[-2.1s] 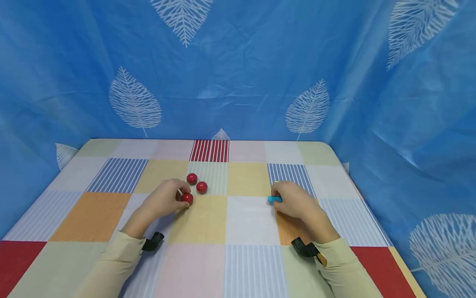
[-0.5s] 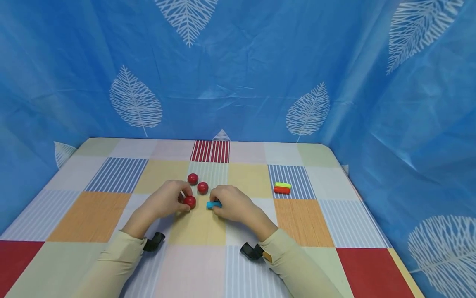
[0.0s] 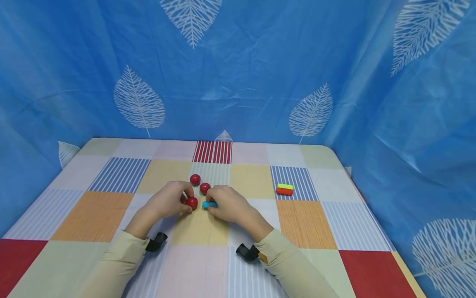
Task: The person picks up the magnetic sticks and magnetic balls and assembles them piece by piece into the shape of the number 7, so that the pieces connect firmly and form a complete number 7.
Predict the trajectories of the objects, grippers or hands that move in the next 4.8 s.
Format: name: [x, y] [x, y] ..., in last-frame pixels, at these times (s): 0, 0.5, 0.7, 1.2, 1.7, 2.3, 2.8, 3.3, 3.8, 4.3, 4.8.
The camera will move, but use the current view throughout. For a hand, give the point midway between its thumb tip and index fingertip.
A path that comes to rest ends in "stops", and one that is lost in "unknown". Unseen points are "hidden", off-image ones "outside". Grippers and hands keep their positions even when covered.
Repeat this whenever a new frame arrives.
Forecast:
red magnetic ball: [205, 188] [205, 188] [205, 188] [205, 188] [205, 188] [211, 189] [220, 194] [224, 200] [221, 204] stops
right hand: [208, 206] [204, 208] [203, 207] [209, 191] [205, 188] [211, 191] [221, 195] [224, 202] [221, 205] [222, 205] [245, 192]

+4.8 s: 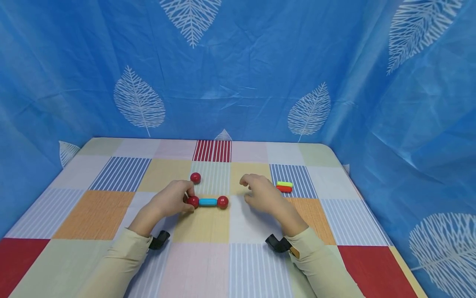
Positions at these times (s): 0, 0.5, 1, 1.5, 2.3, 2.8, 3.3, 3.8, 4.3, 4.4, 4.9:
red magnetic stick: [284, 189] [283, 189] [282, 189] [283, 189] [283, 195] [276, 198] [262, 202] [246, 213] [233, 218] [229, 219] [222, 217]
right hand: [245, 190] [267, 185] [281, 188] [285, 191] [284, 196] [276, 200] [262, 205] [246, 213] [234, 218] [231, 219] [224, 217]

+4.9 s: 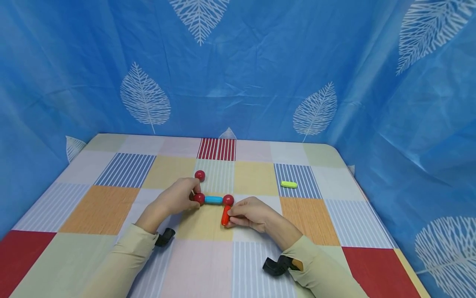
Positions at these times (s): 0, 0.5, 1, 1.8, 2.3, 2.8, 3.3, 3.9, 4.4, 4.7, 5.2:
yellow-green magnetic stick: [289, 184] [289, 184] [289, 184] [289, 183] [289, 183] [282, 187] [251, 197] [215, 226] [212, 235] [219, 233] [220, 233]
right hand: [228, 215] [228, 213] [231, 214] [276, 176] [290, 182] [281, 188] [251, 199] [217, 226] [215, 230] [225, 216] [225, 220]

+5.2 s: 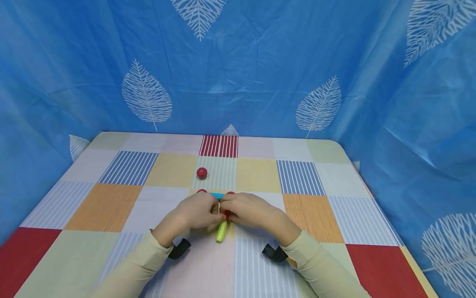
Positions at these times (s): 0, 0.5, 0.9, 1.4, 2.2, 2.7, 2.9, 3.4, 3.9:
red magnetic ball: [202, 173] [202, 173] [202, 173] [202, 173] [200, 180] [198, 189] [197, 191] [196, 202] [202, 212]
left hand: [218, 219] [214, 199] [215, 197] [200, 174] [203, 180] [200, 190] [201, 194] [200, 204] [206, 214]

